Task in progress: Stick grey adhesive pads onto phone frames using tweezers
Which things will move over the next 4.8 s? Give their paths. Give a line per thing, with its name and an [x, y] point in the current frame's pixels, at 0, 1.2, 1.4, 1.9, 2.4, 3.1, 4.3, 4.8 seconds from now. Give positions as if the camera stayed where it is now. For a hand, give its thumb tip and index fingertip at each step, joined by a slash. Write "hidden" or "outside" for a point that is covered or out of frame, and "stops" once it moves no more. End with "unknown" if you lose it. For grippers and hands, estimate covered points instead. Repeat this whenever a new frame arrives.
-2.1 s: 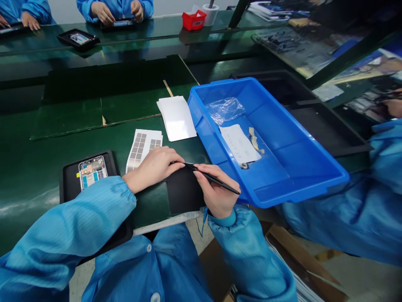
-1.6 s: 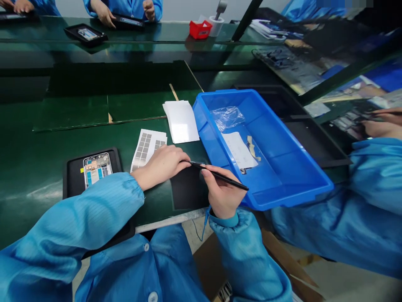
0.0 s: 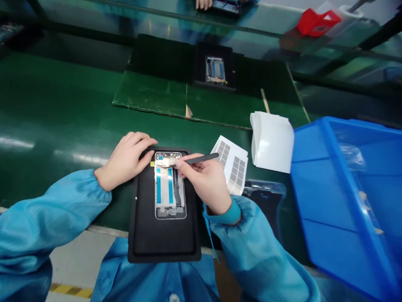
black tweezers: [196, 160] [191, 158] [191, 158] [191, 158] [200, 156] [223, 178] [172, 180] [183, 185]
black tray with phone frame: [166, 204] [165, 205] [165, 205] [164, 205] [165, 206] [152, 197] hidden hidden
black tray with phone frame: [215, 68] [215, 68] [215, 68] [215, 68] [215, 68] [215, 68] [226, 62] [163, 85]
left hand: [152, 151]/[156, 145] [154, 162]/[160, 159] [154, 162]/[160, 159] [156, 167]/[161, 164] [156, 175]/[163, 169] [127, 167]/[117, 174] [201, 83]/[197, 80] [137, 81]/[128, 70]
right hand: [175, 160]/[177, 163] [171, 158]/[174, 160] [171, 158]/[174, 160] [172, 159]/[174, 161] [179, 156]/[181, 157] [200, 175]/[199, 172] [164, 183]/[162, 181] [171, 188]/[168, 189]

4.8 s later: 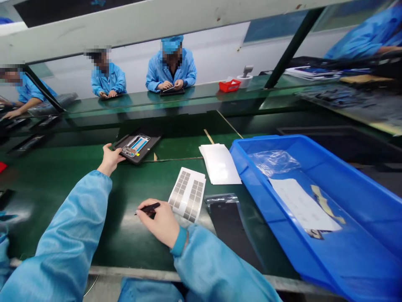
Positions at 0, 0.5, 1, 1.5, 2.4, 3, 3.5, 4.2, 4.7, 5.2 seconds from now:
black tweezers: [148, 208] [211, 259] [217, 227] [203, 218] [202, 219] [201, 219] [203, 219] [201, 218] [204, 222] [192, 221]
black tray with phone frame: [136, 147] [135, 172] [133, 207] stops
small grey adhesive pad: hidden hidden hidden hidden [179, 221] [179, 221] [178, 221] [178, 221] [174, 227] [165, 225]
right hand: [139, 212]/[137, 212] [188, 253]/[187, 251] [199, 223]/[199, 223] [189, 218]/[189, 216] [189, 220]/[188, 217] [188, 219]/[188, 217] [189, 219]/[191, 217] [188, 219]/[189, 217] [187, 222]/[187, 219] [177, 221]/[178, 217]

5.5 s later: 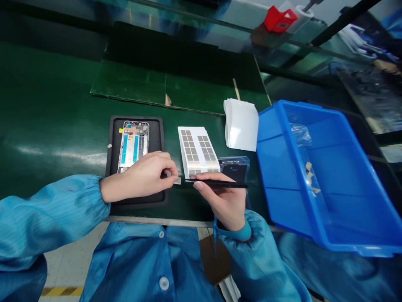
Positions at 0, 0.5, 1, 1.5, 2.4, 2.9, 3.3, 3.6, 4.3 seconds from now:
black tweezers: [217, 183] [211, 177] [177, 152] [166, 150] [154, 147] [155, 148] stops
black tray with phone frame: [136, 159] [136, 159] [139, 164] [141, 169] [137, 169] [135, 167] [134, 166] [133, 166] [137, 166]
small grey adhesive pad: [178, 180] [173, 176] [145, 158] [138, 159] [129, 155] stops
left hand: [172, 175]/[174, 180] [154, 154]/[159, 152] [131, 124]/[134, 122] [128, 133]/[128, 135] [128, 138]/[131, 139] [128, 138]/[130, 139] [128, 137]/[130, 139] [127, 138]/[130, 139] [120, 167]/[128, 161]
right hand: [195, 181]/[197, 178] [188, 174]/[190, 173] [158, 151]/[161, 153] [148, 151]/[153, 154] [138, 151]/[140, 153] stops

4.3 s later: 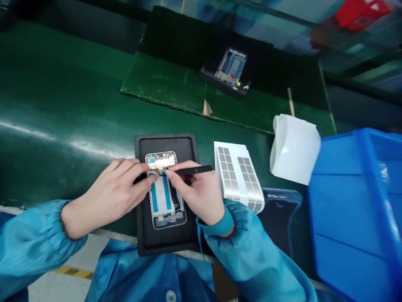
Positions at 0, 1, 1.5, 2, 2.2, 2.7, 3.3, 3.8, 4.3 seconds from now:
black tweezers: [187, 171] [193, 169] [192, 168] [255, 248] [240, 248] [232, 236] [248, 260] [322, 265] [280, 214]
black tray with phone frame: [170, 193] [172, 203] [184, 222] [94, 221] hidden hidden hidden hidden hidden
black tray with phone frame: [231, 65] [231, 65] [231, 65] [231, 65] [231, 65] [231, 65] [186, 95] [171, 201] [172, 204]
white sheet of grey adhesive pads: [239, 175] [239, 175] [239, 175] [239, 175] [239, 175] [239, 175] [239, 175] [239, 175] [225, 176]
left hand: [146, 185]/[154, 177] [145, 192]/[155, 179] [139, 185]/[138, 171] [70, 150]/[54, 160] [120, 102]/[111, 106] [212, 62]/[197, 65] [181, 40]/[164, 51] [220, 151]/[211, 153] [227, 204]/[236, 193]
right hand: [168, 171]/[169, 171] [173, 168]/[173, 168] [175, 167]/[174, 166] [230, 245]/[224, 241] [224, 245]/[218, 242] [216, 235]/[211, 230] [233, 260]/[229, 255] [282, 250]/[282, 245] [256, 208]/[255, 204]

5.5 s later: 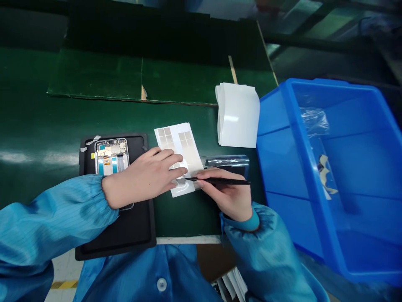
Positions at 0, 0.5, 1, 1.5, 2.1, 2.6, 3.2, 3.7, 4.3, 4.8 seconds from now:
black tweezers: [219, 180] [232, 209] [202, 211] [177, 190] [131, 151] [131, 153] [132, 153] [132, 155] [135, 153] [137, 153]
small grey adhesive pad: [182, 180] [176, 203] [158, 205] [140, 190] [109, 159] stops
left hand: [176, 183]/[185, 171] [174, 197]/[175, 196] [152, 200]/[152, 204] [104, 163]/[111, 159] [95, 153]/[102, 151] [97, 153]/[103, 151] [97, 153]/[103, 151] [99, 164]/[105, 162] [101, 167]/[110, 162] [102, 176]/[105, 169]
right hand: [197, 181]/[198, 178] [197, 203]/[199, 200] [173, 207]/[174, 204] [152, 187]/[156, 187] [112, 154]/[115, 155] [113, 155]/[115, 155] [115, 156]/[116, 156] [115, 157]/[117, 157] [117, 155]/[120, 154] [118, 154]/[121, 154]

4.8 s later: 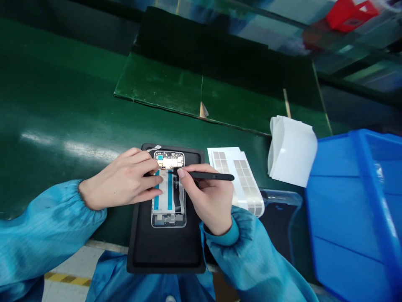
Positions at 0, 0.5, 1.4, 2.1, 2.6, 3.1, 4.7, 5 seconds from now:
black tweezers: [205, 175] [204, 175] [245, 219] [176, 178] [177, 178] [178, 175] outside outside
black tray with phone frame: [167, 208] [167, 208] [73, 163] [48, 160] [48, 160] [48, 160] hidden hidden
black tray with phone frame: hidden hidden hidden hidden hidden [277, 35] [173, 143] [180, 231]
left hand: [160, 190]/[159, 181] [161, 185]/[161, 175] [63, 111]/[52, 115] [200, 126]/[190, 134] [202, 132]/[190, 138] [202, 130]/[191, 137] [146, 95]/[148, 87] [191, 149]/[198, 146]
right hand: [181, 171]/[182, 171] [181, 171]/[182, 171] [217, 210]/[215, 207] [168, 185]/[181, 197] [168, 181]/[176, 189] [168, 178]/[172, 185] outside outside

